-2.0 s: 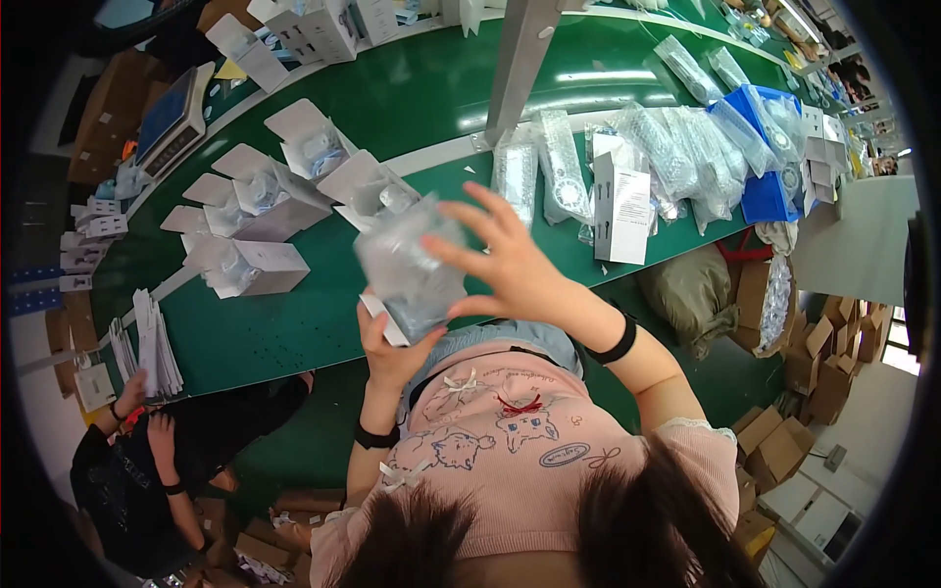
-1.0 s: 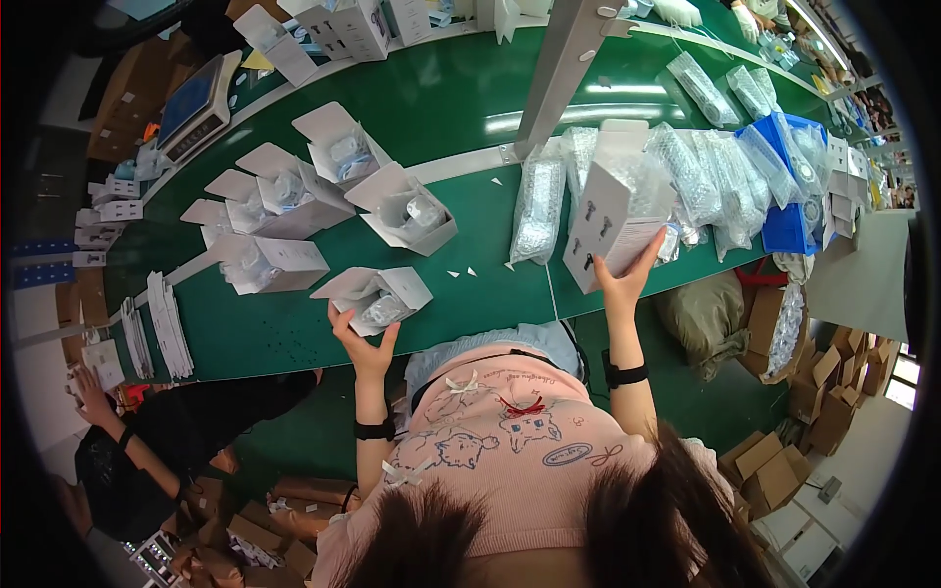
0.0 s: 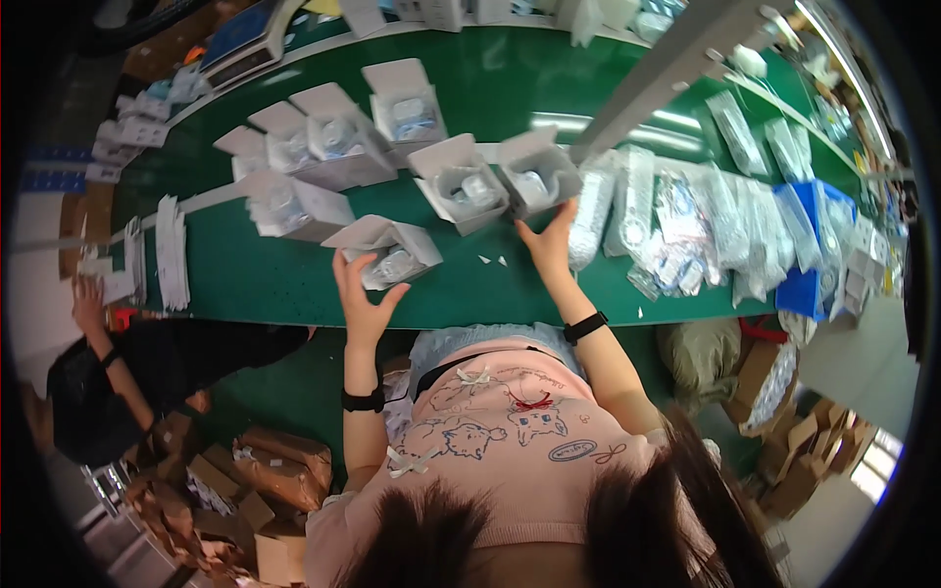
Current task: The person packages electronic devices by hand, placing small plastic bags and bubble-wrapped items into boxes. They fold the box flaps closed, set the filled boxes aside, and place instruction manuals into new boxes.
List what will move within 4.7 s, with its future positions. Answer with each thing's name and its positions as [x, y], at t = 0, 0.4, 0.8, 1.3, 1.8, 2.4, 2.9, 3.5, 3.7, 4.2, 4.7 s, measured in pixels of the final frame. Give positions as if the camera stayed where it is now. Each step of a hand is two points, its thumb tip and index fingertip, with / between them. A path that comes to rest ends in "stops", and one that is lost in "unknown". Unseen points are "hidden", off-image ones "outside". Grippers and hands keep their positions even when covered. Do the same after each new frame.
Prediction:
white product box with device: [388, 253] [367, 261] [381, 257] [404, 230] [406, 236] [402, 258] [361, 14] [433, 80] [314, 76] stops
white product box with device: [463, 188] [463, 188] [463, 188] [463, 188] [463, 188] [463, 188] [463, 188] [463, 188] [463, 188] [458, 190] [444, 198]
small plastic accessory bag: hidden hidden [674, 193] [385, 246] [379, 248] [375, 256] hidden hidden hidden hidden hidden
small plastic accessory bag: hidden hidden hidden hidden hidden hidden hidden hidden [670, 217] [641, 217] [454, 199]
left hand: [401, 282]/[370, 259] [374, 267]/[358, 264] [370, 250]/[355, 254] [376, 241]/[364, 243] [370, 247]/[363, 244] [400, 289]/[354, 253] outside [467, 64]/[452, 38] [484, 105]/[473, 62] [455, 211]/[441, 192] [440, 205]/[427, 203]
right hand: [521, 222]/[566, 192] [664, 233]/[681, 214] [673, 201]/[681, 187] [423, 279]/[409, 271] [408, 289]/[391, 269] [428, 298]/[407, 278] [688, 207]/[692, 193] [651, 227]/[655, 211] [672, 231]/[683, 216] [637, 218]/[673, 185] [462, 247]/[459, 224]

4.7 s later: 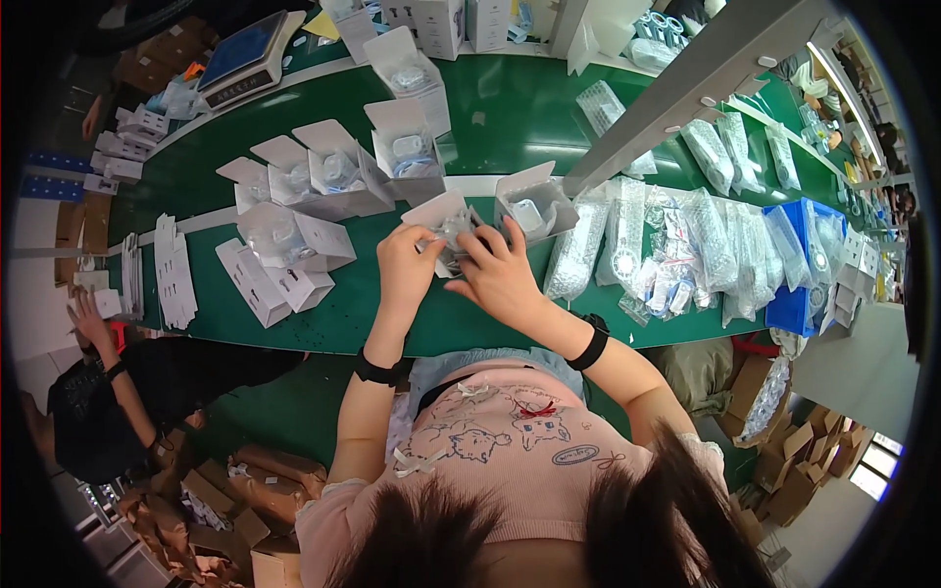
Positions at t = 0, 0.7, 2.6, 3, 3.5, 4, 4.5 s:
white product box with device: [535, 207] [535, 207] [492, 238] [500, 244] [544, 82] [401, 71] [401, 71]
white product box with device: [445, 232] [479, 55] [412, 75] stops
empty white product box: [254, 284] [254, 284] [254, 284] [254, 284] [254, 284] [254, 284] [275, 295]
empty white product box: hidden hidden [228, 264] [228, 264] [228, 264] [247, 306] [265, 328]
left hand: [441, 241]/[429, 238] [476, 23]/[459, 31] [473, 230]/[465, 229] [309, 265]/[285, 267] [239, 267]/[205, 276] [257, 302]/[239, 307] [277, 324]/[263, 322]
right hand: [462, 281]/[460, 259] [666, 190]/[668, 178] [518, 259]/[520, 254] [508, 290]/[509, 247] [523, 105]/[571, 85] [492, 175]/[496, 159] [332, 306]/[341, 274]

